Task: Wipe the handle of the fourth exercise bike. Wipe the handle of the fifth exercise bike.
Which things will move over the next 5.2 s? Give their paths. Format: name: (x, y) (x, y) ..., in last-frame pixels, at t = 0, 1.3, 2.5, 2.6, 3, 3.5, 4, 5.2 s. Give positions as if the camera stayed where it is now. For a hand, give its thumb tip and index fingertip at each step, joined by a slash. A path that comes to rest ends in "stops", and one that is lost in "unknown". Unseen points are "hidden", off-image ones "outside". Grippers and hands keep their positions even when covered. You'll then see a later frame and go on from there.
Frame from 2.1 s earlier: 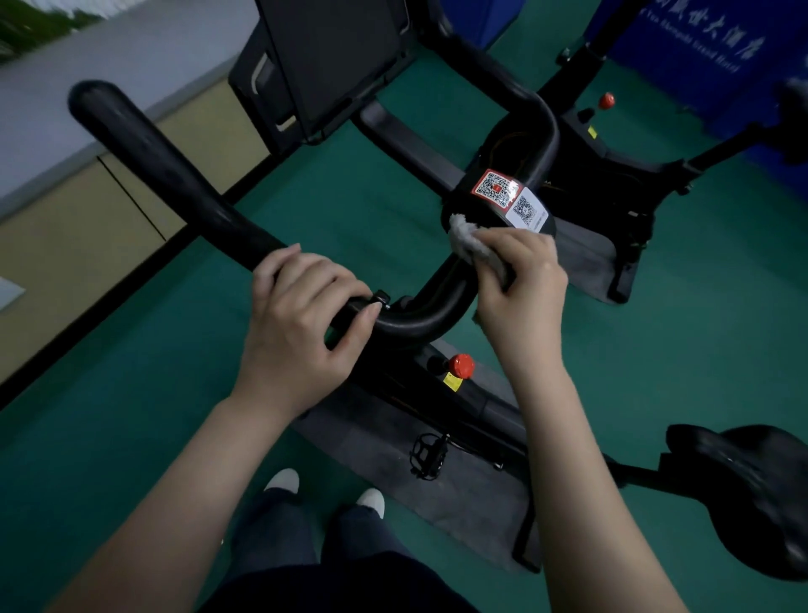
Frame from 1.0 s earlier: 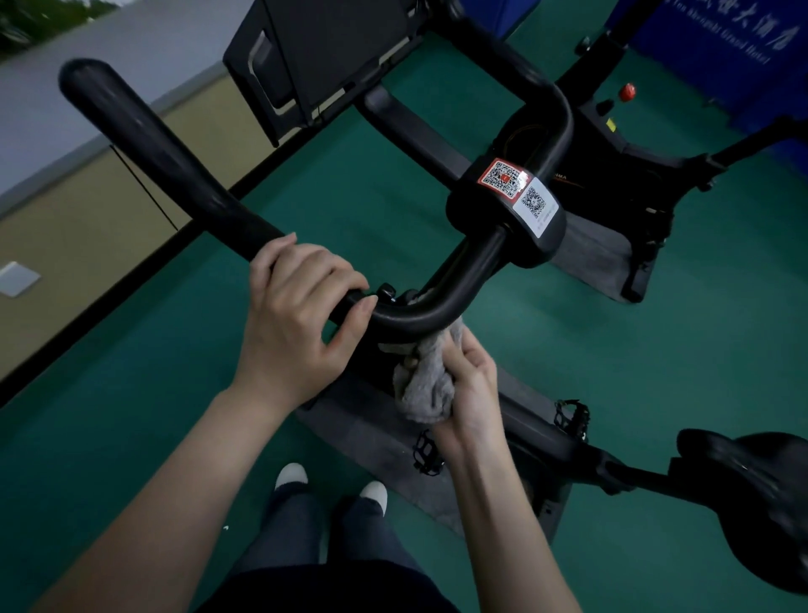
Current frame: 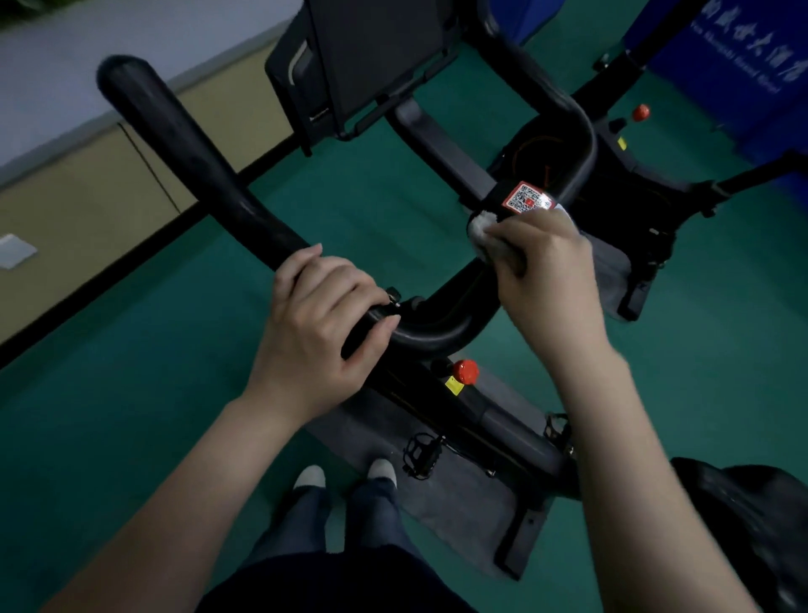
gray cleaning cloth: (492, 238) (426, 321) (452, 309) (441, 314) (315, 394) outside hidden hidden
left hand: (390, 300)/(377, 296) (336, 269)/(333, 258) (360, 315)/(340, 275) (348, 344)/(325, 298) (213, 513)/(171, 464) outside outside unknown
right hand: (496, 239)/(488, 243) (443, 336)/(411, 311) (450, 314)/(431, 294) (438, 318)/(419, 302) (305, 397)/(279, 388) outside unknown

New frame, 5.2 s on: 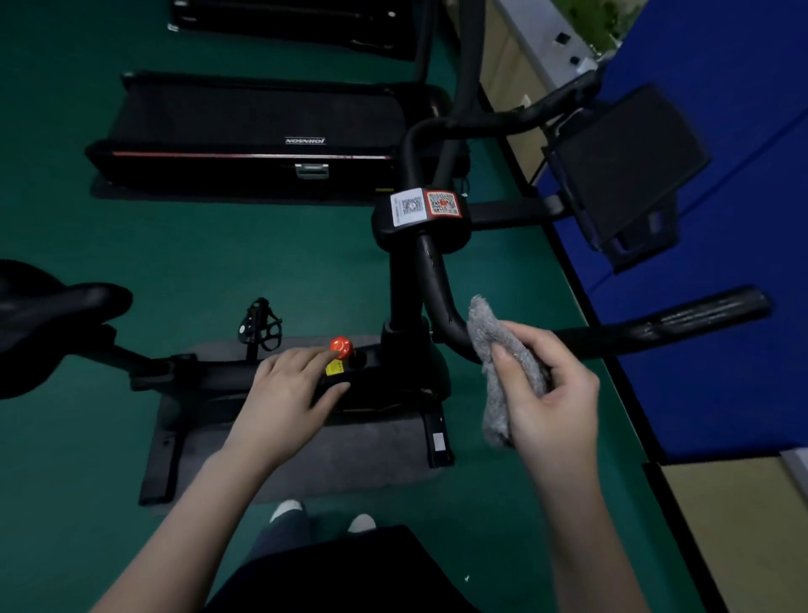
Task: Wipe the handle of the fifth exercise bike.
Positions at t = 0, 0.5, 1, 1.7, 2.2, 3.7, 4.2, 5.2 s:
gray cleaning cloth: (500, 363) (485, 291) (427, 238) (441, 242) (442, 259) (379, 274) (383, 289) (418, 360)
left hand: (345, 385)/(336, 349) (373, 262)/(378, 233) (417, 219)/(434, 199) (417, 216)/(436, 199) (417, 215)/(436, 198) (413, 218)/(438, 200) (411, 216)/(436, 198) (436, 262)/(447, 257)
right hand: (493, 350)/(488, 327) (483, 283)/(479, 262) (423, 245)/(427, 229) (444, 245)/(434, 227) (451, 243)/(431, 237) (404, 263)/(404, 253) (403, 278)/(411, 270) (438, 351)/(451, 347)

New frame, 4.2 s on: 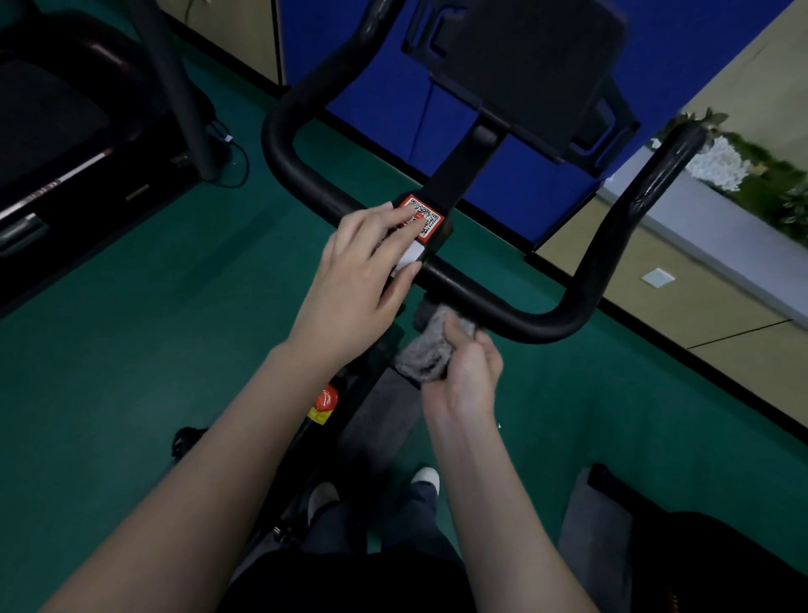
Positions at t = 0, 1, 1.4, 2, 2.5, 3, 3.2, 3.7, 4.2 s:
gray cleaning cloth: (431, 346) (516, 376) (537, 337) (545, 311) (526, 296) (541, 299) (539, 300) (581, 317) (589, 329)
left hand: (413, 259)/(415, 220) (482, 287)/(473, 270) (481, 286)/(473, 268) (480, 287)/(474, 270) (479, 289)/(473, 271) (479, 291)/(472, 271) (478, 291)/(473, 272) (478, 290)/(473, 272) (481, 284)/(475, 268)
right hand: (434, 318)/(443, 308) (526, 354)/(532, 341) (528, 343)/(541, 320) (556, 312)/(534, 304) (529, 291)/(509, 300) (550, 295)/(541, 309) (546, 295)/(523, 303) (585, 321)/(584, 302) (601, 330)/(597, 317)

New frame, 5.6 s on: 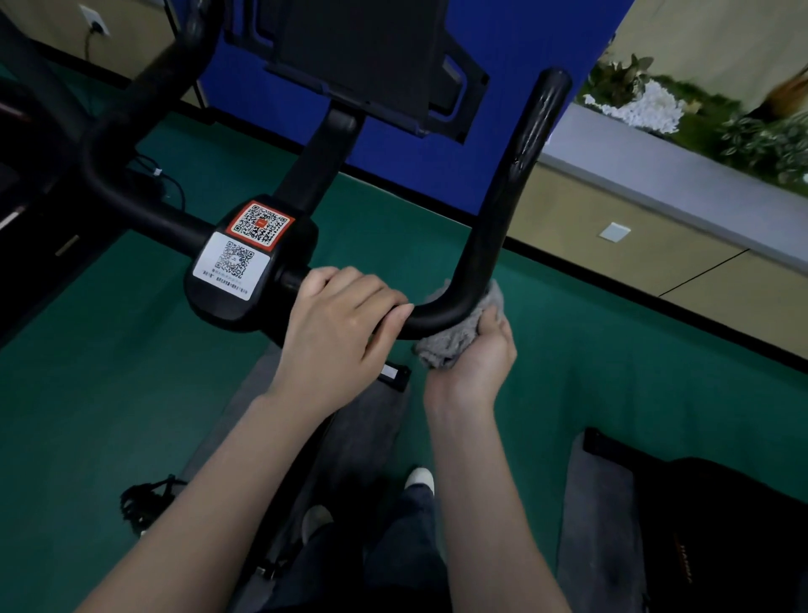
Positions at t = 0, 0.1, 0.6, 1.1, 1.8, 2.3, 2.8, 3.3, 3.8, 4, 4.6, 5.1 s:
gray cleaning cloth: (460, 331) (464, 329) (493, 292) (464, 270) (445, 267) (457, 253) (455, 235) (497, 266) (508, 273) (484, 316) (474, 340) (500, 279)
left hand: (403, 293)/(396, 304) (403, 291)/(396, 304) (401, 292)/(396, 305) (401, 289)/(395, 301) (399, 294)/(392, 305) (400, 295)/(389, 306) (398, 292)/(393, 304) (447, 276)/(426, 269) (462, 297)/(443, 280) (461, 296)/(444, 280) (462, 290)/(443, 273) (491, 251)/(468, 230)
right hand: (480, 308)/(473, 292) (490, 310)/(483, 298) (488, 283)/(492, 271) (447, 273)/(444, 262) (434, 291)/(441, 286) (442, 276)/(448, 267) (455, 238)/(454, 243) (495, 270)/(495, 254) (514, 271)/(508, 263) (493, 294)/(477, 291) (464, 295)/(449, 276) (497, 271)/(492, 279)

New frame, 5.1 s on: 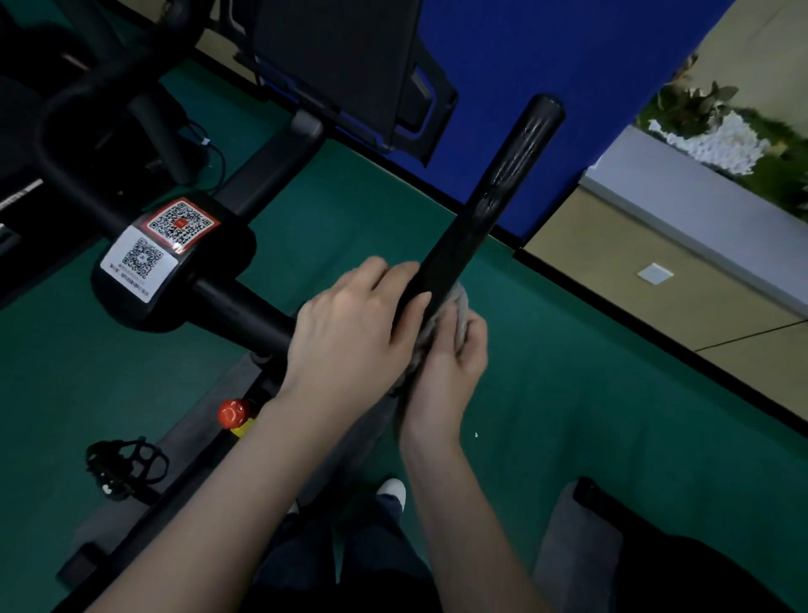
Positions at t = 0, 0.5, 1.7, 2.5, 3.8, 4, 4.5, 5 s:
gray cleaning cloth: (446, 321) (469, 274) (435, 222) (468, 213) (491, 258) (502, 242) (471, 281) (474, 278)
left hand: (426, 292)/(412, 262) (436, 293)/(417, 261) (430, 291)/(407, 277) (435, 278)/(415, 264) (463, 256)/(456, 217) stops
right hand: (447, 311)/(436, 320) (463, 272)/(470, 260) (433, 220)/(430, 229) (466, 204)/(460, 197) (487, 260)/(489, 254) (500, 236)/(503, 232) (464, 253)/(463, 252) (482, 240)/(479, 237)

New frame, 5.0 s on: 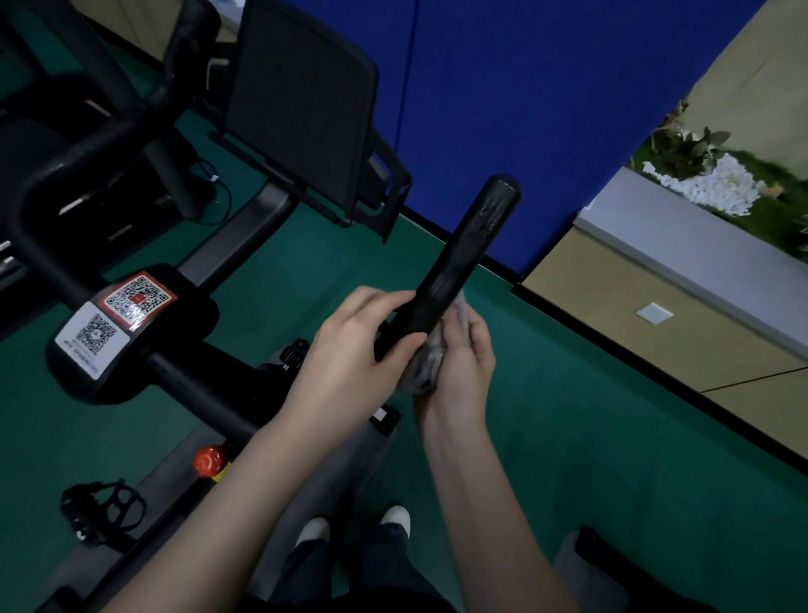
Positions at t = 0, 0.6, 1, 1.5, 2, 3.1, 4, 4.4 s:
gray cleaning cloth: (437, 346) (475, 293) (485, 249) (458, 253) (429, 253) (436, 251) (510, 167) (522, 214)
left hand: (420, 333)/(418, 291) (422, 333)/(419, 288) (421, 332)/(416, 290) (424, 330)/(415, 289) (428, 332)/(409, 298) (423, 311)/(407, 281) (458, 276)/(448, 234) (458, 279)/(451, 236)
right hand: (445, 308)/(442, 305) (480, 275)/(483, 275) (471, 251)/(477, 236) (450, 242)/(452, 233) (404, 243)/(418, 243) (422, 241)/(424, 247) (492, 148)/(487, 159) (526, 194)/(511, 184)

